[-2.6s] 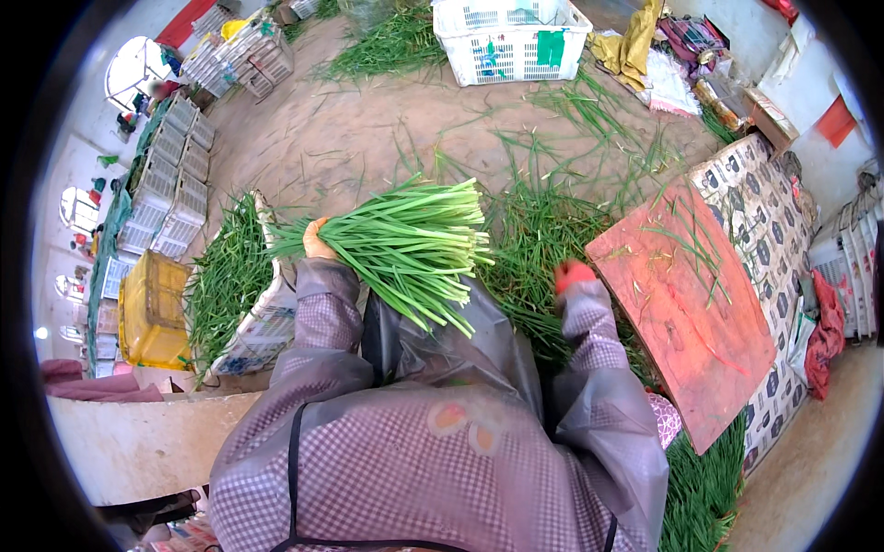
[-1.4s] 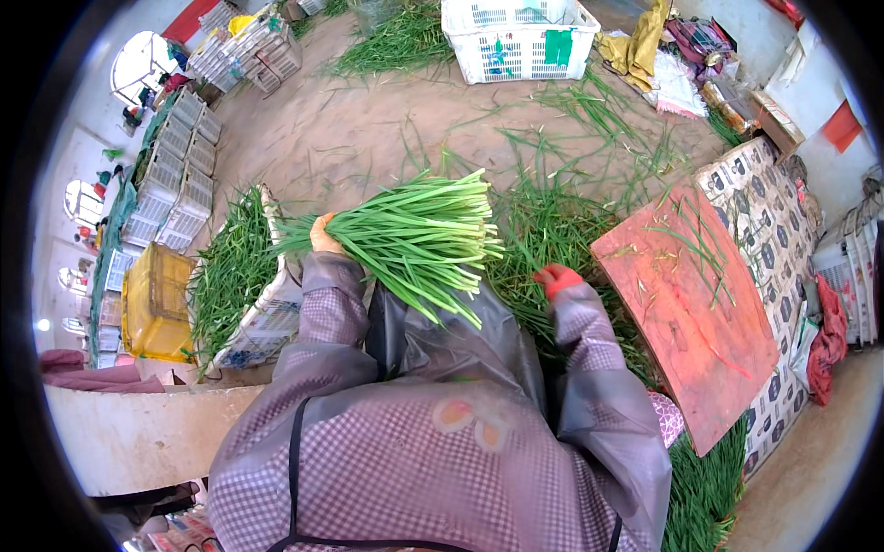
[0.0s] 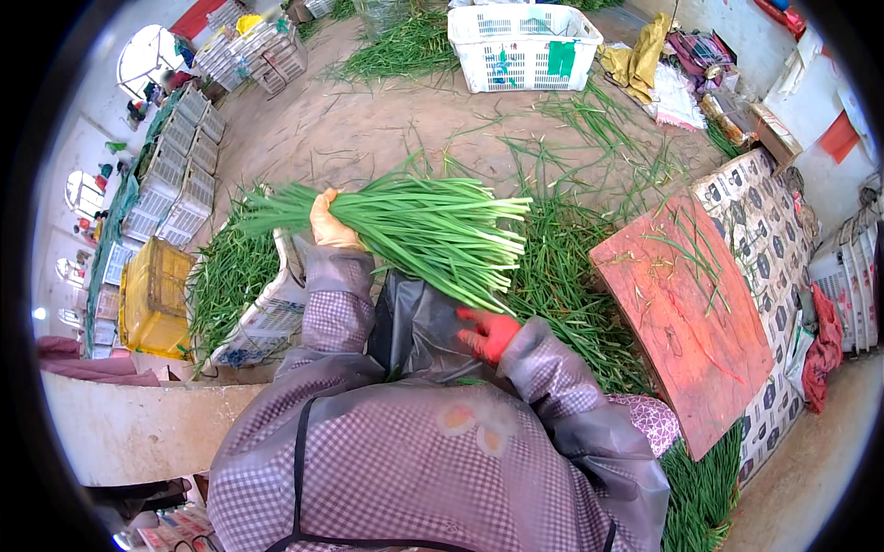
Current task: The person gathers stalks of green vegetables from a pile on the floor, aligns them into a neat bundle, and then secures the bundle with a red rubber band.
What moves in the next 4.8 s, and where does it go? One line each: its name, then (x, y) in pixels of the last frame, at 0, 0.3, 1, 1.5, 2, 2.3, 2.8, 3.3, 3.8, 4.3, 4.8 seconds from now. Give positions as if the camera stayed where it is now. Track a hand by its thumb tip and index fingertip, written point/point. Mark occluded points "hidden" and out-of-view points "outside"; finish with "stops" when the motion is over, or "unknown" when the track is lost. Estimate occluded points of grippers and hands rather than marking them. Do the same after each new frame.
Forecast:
bundle of green chives: (403, 232) (418, 184) (473, 262) (446, 331) (438, 330) (447, 333) (473, 344) (477, 343) (469, 337) (474, 334) (474, 331)
loose chive stalk: hidden hidden hidden hidden hidden hidden hidden (565, 300) (729, 214) hidden hidden
left hand: (329, 193)/(339, 191) (355, 139)/(352, 130) (385, 219)/(391, 200) (353, 342)/(363, 322) (298, 344)/(299, 339) (387, 224)/(397, 180) (452, 328)/(489, 335) (445, 337)/(485, 336) (434, 332)/(474, 332) (428, 333)/(471, 324) (430, 329)/(473, 323)
right hand: (460, 337)/(459, 311) (446, 313)/(437, 285) (464, 240)/(466, 220) (527, 263)/(504, 241) (543, 263)/(511, 238) (547, 263)/(505, 239) (562, 274)/(525, 255) (620, 242)/(600, 250) (816, 235)/(802, 224) (556, 305)/(539, 307) (540, 284)/(535, 288)

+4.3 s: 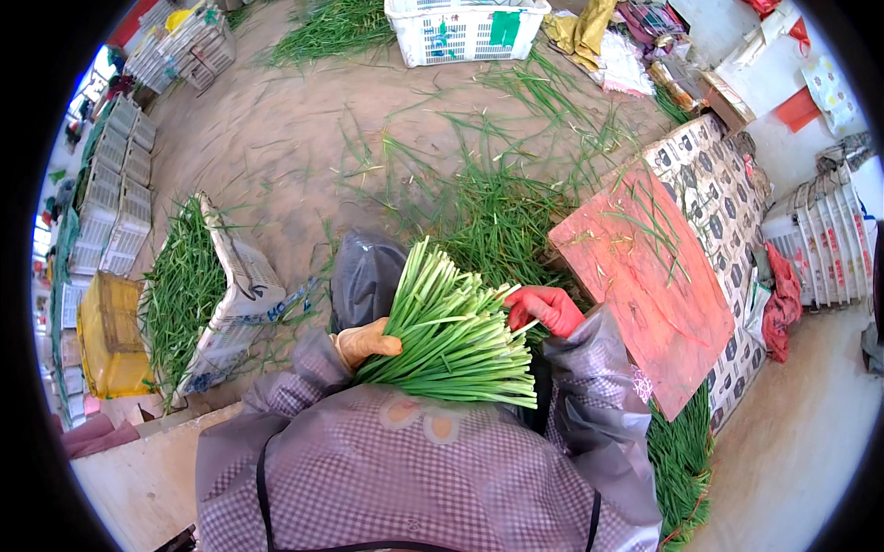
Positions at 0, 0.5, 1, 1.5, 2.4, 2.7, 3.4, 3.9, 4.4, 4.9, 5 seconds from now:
bundle of green chives: (442, 338) (442, 336) (440, 332) (439, 329) (433, 327) (434, 328) (412, 325) (395, 324) (401, 300) (397, 287) (398, 286)
left hand: (397, 347)/(436, 325) (398, 344)/(438, 325) (394, 339)/(431, 321) (394, 336)/(431, 316) (389, 332)/(426, 316) (386, 330)/(423, 315) (398, 330)/(426, 341) (389, 322)/(420, 266) (396, 302)/(427, 263) (383, 308)/(423, 281) (384, 306)/(423, 281)
right hand: (523, 300)/(504, 301) (507, 283)/(501, 286) (621, 247)/(615, 241) (534, 272)/(526, 275) (616, 257)/(615, 250) (523, 383)/(506, 323) (466, 312)/(458, 231) (458, 286)/(439, 221) (426, 263)/(418, 216) (436, 278)/(444, 214) (435, 270)/(446, 207)

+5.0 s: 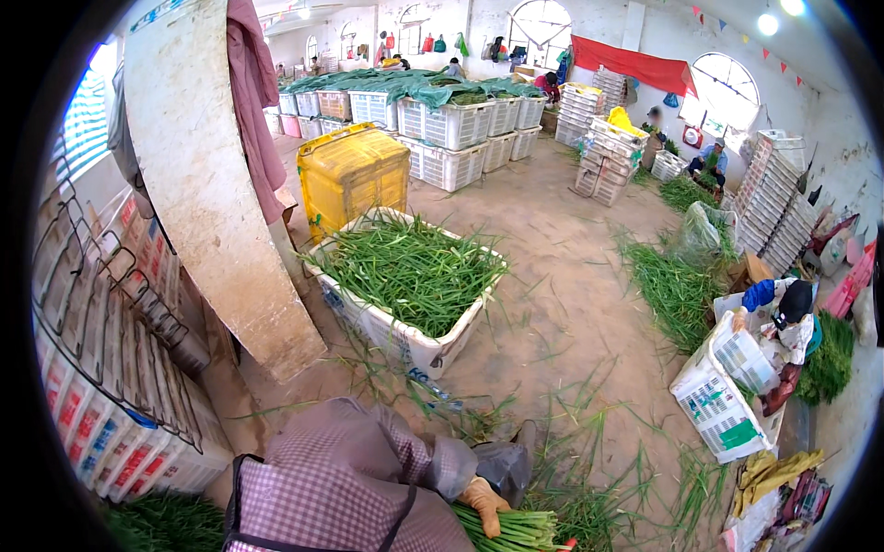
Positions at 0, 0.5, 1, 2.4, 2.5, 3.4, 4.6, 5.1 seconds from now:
bundle of green chives: (508, 531) (510, 532) (508, 520) outside outside outside outside outside
left hand: (488, 527)/(514, 540) (494, 530)/(511, 532) (511, 524)/(553, 506) outside outside (547, 509)/(577, 494) outside outside
right hand: outside/(586, 541) outside/(590, 531) (524, 544)/(570, 521) outside outside outside outside unknown

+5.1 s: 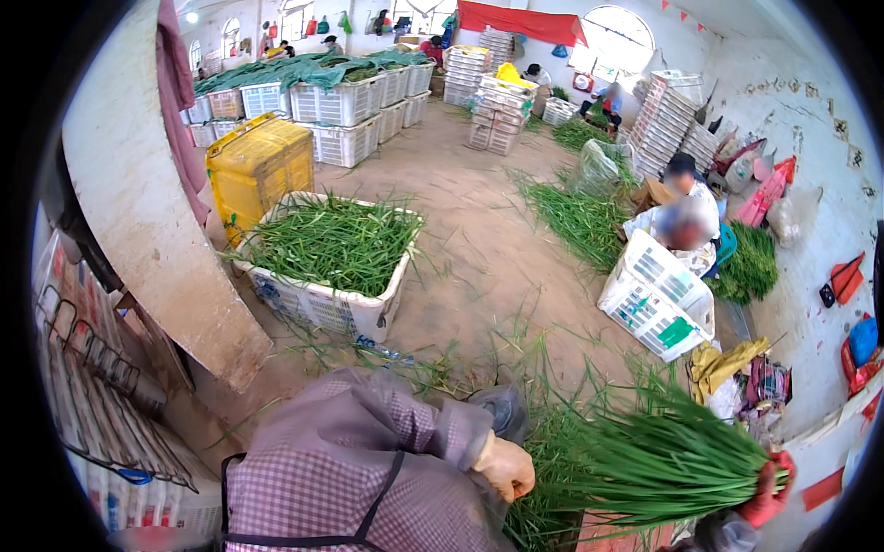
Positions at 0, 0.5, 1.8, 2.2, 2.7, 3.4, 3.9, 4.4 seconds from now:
bundle of green chives: (670, 462) (582, 443) (597, 511) (656, 502) (692, 516) (682, 499) (605, 456) (601, 425)
left hand: (508, 504)/(515, 497) (567, 440)/(562, 462) (550, 521)/(548, 532) (569, 544)/(595, 539) (638, 546)/(671, 531) (671, 526)/(688, 511) (608, 475)/(639, 459) (597, 449)/(614, 435)
right hand: (762, 465)/(772, 456) (530, 489)/(533, 466) (586, 538)/(576, 517) (604, 526)/(639, 518) (643, 541)/(678, 519) (650, 516)/(672, 499) (585, 470)/(597, 444) (516, 522)/(534, 504)

